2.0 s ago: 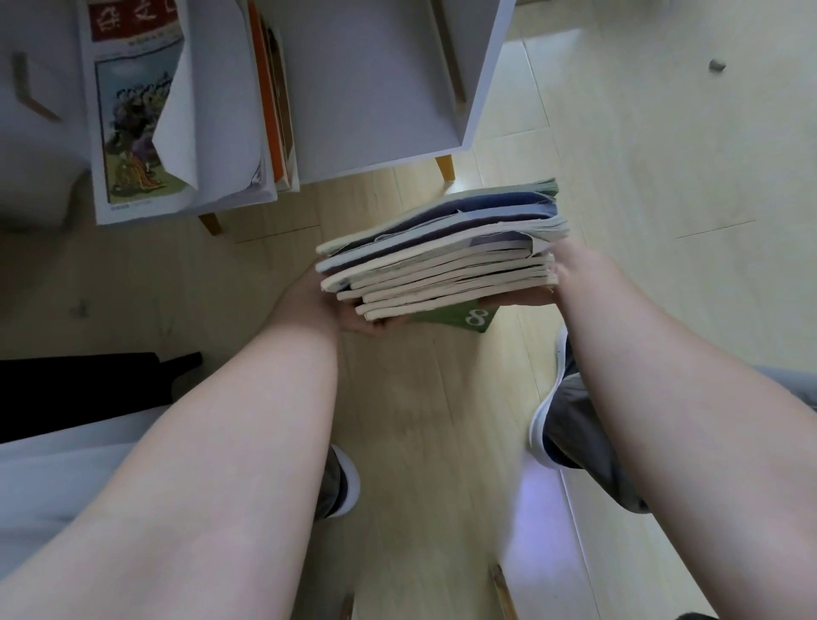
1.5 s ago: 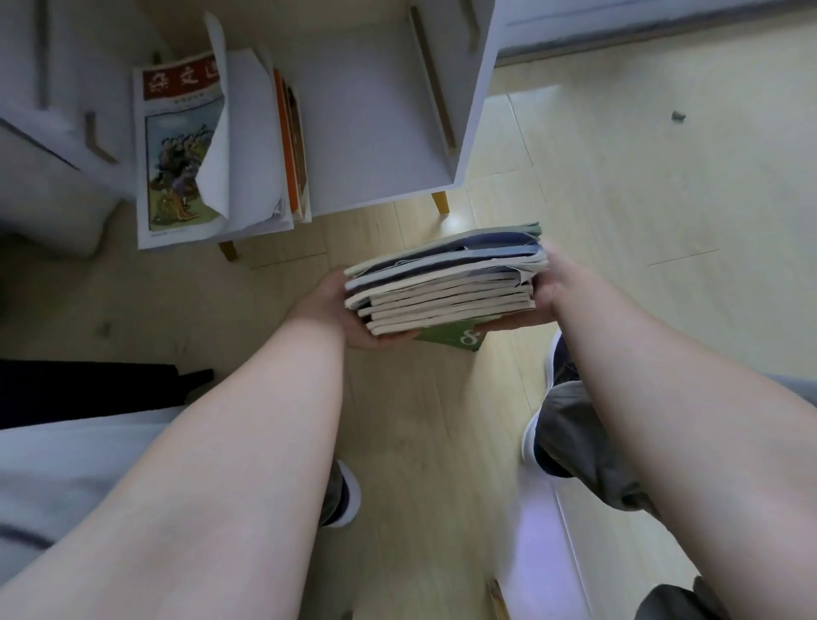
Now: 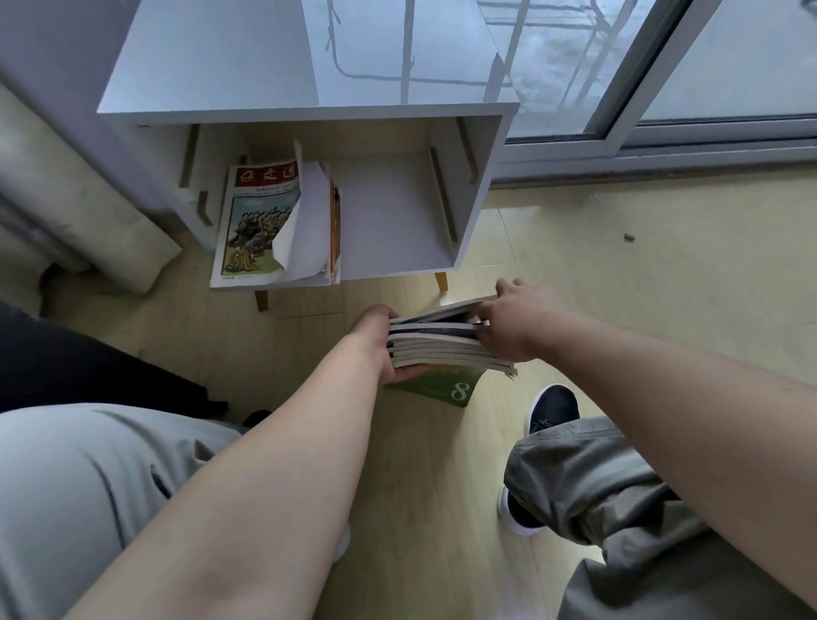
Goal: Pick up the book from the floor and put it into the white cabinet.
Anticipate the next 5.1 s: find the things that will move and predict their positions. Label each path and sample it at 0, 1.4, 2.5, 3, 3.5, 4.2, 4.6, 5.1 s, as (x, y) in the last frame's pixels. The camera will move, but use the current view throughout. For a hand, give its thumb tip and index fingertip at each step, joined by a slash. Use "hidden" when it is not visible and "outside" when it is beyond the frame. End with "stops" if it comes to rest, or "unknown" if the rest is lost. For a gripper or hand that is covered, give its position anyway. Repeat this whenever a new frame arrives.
large textbooks with pink physics cover: (440, 326) (434, 325) (480, 241) (514, 143) (421, 313) (411, 315) (407, 319) (424, 320)
white and blue math textbook: hidden hidden hidden hidden hidden hidden (412, 329) (443, 291)
left hand: (399, 321)/(408, 332) (408, 326)/(416, 342) (407, 329)/(417, 343) (411, 341)/(416, 352) (398, 340)/(409, 347) (397, 311)/(407, 328) (397, 319)/(408, 335) (404, 309)/(416, 335)
right hand: (476, 324)/(481, 314) (476, 325)/(460, 324) (527, 208)/(522, 193) (596, 93)/(593, 84) (455, 306)/(432, 285) (440, 332)/(423, 318) (438, 340)/(421, 313) (475, 243)/(472, 242)

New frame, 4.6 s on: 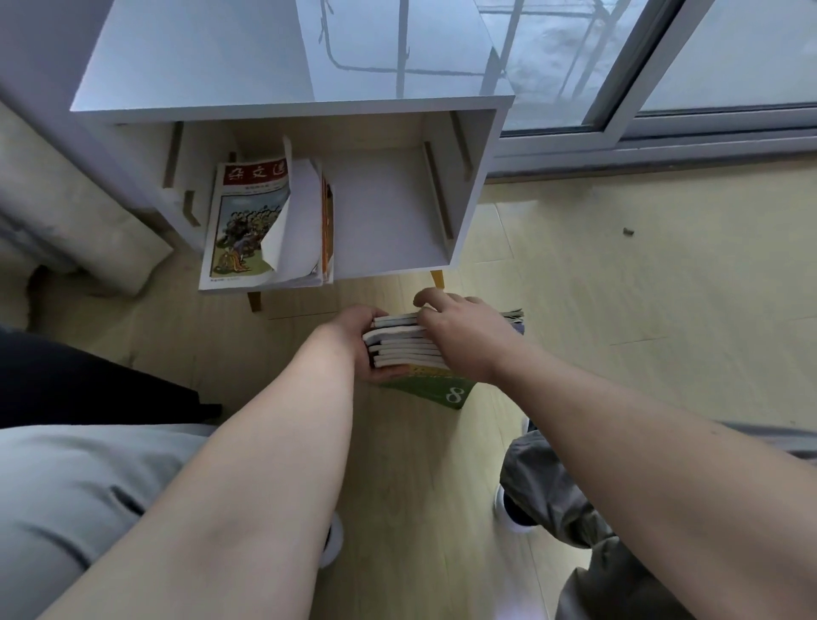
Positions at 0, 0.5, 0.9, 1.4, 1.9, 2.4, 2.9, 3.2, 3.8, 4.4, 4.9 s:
stack of small textbooks with green and orange covers: (425, 360) (441, 366) (445, 366) (446, 358) (444, 358) (438, 354) (438, 352) (435, 351) (437, 357) stops
large textbooks with pink physics cover: (401, 321) (418, 322) (432, 324) (451, 326) (434, 324) (415, 317) (425, 315) (413, 314) (438, 327) (444, 329) (437, 322)
white and blue math textbook: (406, 332) (435, 296) (440, 277) (492, 131) (436, 306) (414, 305) (428, 282) (413, 300) (438, 314) (444, 319) (440, 312)
left hand: (390, 321)/(402, 337) (397, 311)/(411, 337) (404, 311)/(416, 341) (397, 332)/(406, 345) (393, 325)/(412, 339) (388, 315)/(406, 327) (386, 317)/(401, 329) (379, 314)/(402, 325) (397, 314)/(402, 331) stops
right hand: (432, 344)/(415, 316) (468, 246)/(465, 245) (480, 196)/(478, 199) (574, 14)/(567, 13) (463, 297)/(456, 292) (444, 299)/(427, 288) (464, 277)/(448, 259) (443, 297)/(419, 294) (468, 315)/(469, 315) (508, 328)/(486, 332) (477, 328)/(466, 309)

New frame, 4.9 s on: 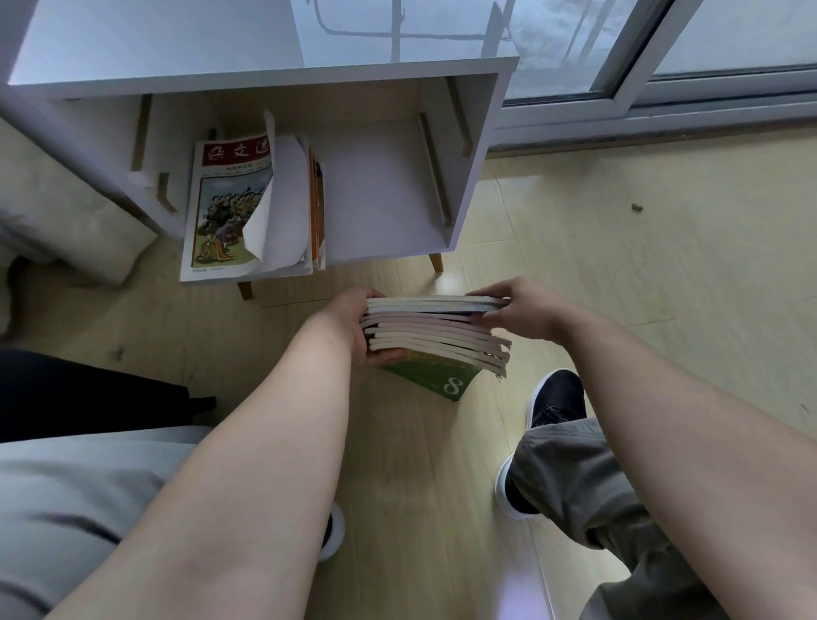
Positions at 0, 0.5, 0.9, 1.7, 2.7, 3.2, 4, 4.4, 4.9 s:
stack of small textbooks with green and orange covers: (434, 350) (443, 341) (432, 346) (439, 345) (431, 365) (432, 362) (442, 366) stops
large textbooks with pink physics cover: (434, 311) (450, 300) (447, 312) (449, 297) (452, 306) (450, 313) stops
white and blue math textbook: (437, 300) (450, 292) (447, 304) (449, 288) (451, 291) (452, 302) stops
left hand: (389, 303)/(398, 318) (394, 305)/(402, 318) (390, 304)/(396, 319) (385, 321)/(408, 333) (401, 339)/(407, 351) (395, 335)/(398, 345) (294, 276)/(293, 265) (251, 221)/(273, 243) (259, 227)/(266, 240)
right hand: (476, 317)/(464, 296) (499, 308)/(494, 279) (482, 315)/(468, 306) (473, 315)/(463, 320) (491, 335)/(478, 320) (465, 329)/(458, 336) (464, 333)/(462, 339) (460, 332)/(457, 339) (459, 333)/(456, 336)

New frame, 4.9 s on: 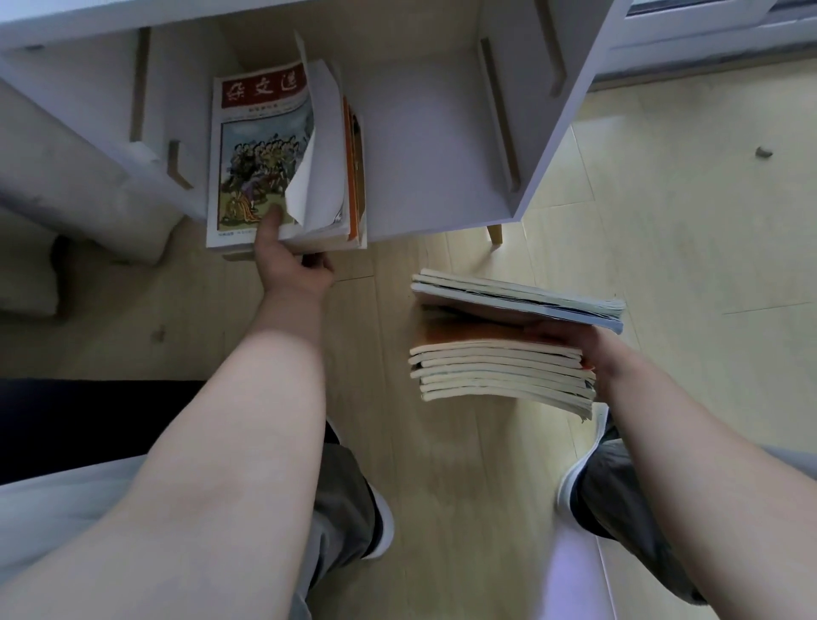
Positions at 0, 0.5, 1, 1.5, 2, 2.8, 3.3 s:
stack of small textbooks with green and orange covers: (503, 368) (502, 376) (505, 381) (506, 380) (501, 378) (501, 386) (501, 384)
white and blue math textbook: (520, 288) (515, 299) (522, 306) (523, 303) (522, 299) (528, 294) (530, 296)
stack of magazines with red illustrated cover: (286, 159) (373, 157) (424, 152) (456, 147) stops
left hand: (289, 203)/(299, 216) (388, 212)/(393, 231) (387, 186)/(395, 211) (443, 204)/(424, 238) (454, 346)/(436, 290) (448, 303)/(457, 293) (461, 301)/(465, 306)
right hand: (530, 332)/(526, 334) (531, 328)/(534, 339) (540, 330)/(551, 346) (537, 332)/(538, 342) stops

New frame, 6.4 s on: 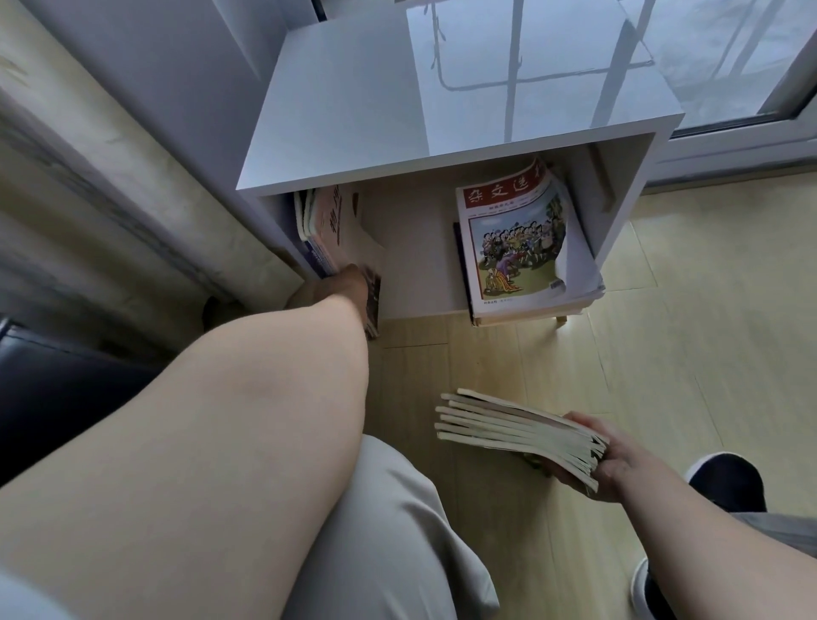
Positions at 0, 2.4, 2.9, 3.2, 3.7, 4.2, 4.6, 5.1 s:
large textbooks with pink physics cover: hidden (366, 240) (381, 245) (388, 247) (386, 248) (413, 251) stops

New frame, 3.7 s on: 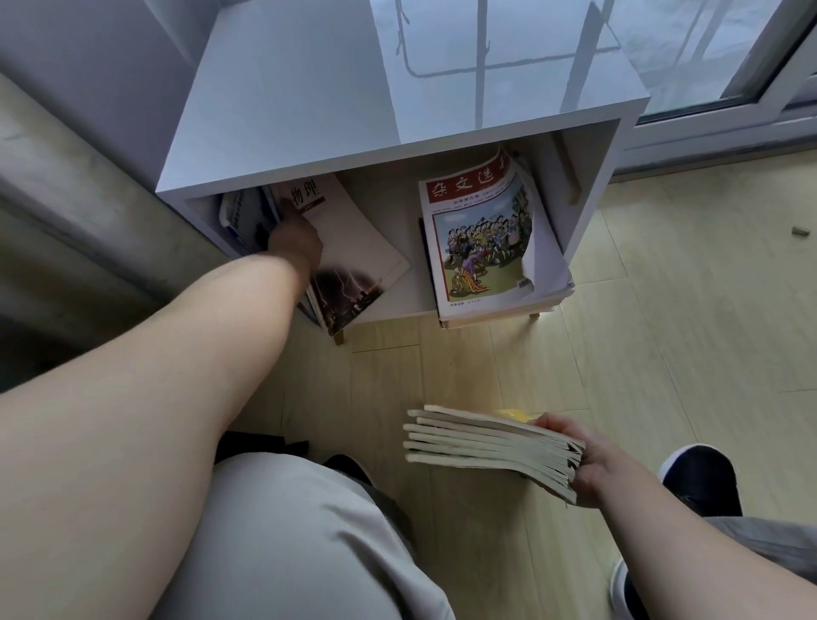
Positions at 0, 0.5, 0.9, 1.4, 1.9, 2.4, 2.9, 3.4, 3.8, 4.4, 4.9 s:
large textbooks with pink physics cover: (342, 251) (371, 253) (369, 256) (372, 259) (323, 228) (310, 242) (315, 228) (333, 239) (318, 241) (312, 242) (295, 230)
left hand: (291, 250)/(298, 224) (326, 240)/(328, 233) (325, 268)/(366, 266) (338, 276)/(402, 304) (323, 270)/(375, 273) (282, 276)/(337, 285) (309, 263)/(366, 257) (317, 284)/(374, 278) (297, 260)/(338, 257) (290, 269)/(324, 247) (357, 332)/(382, 307)

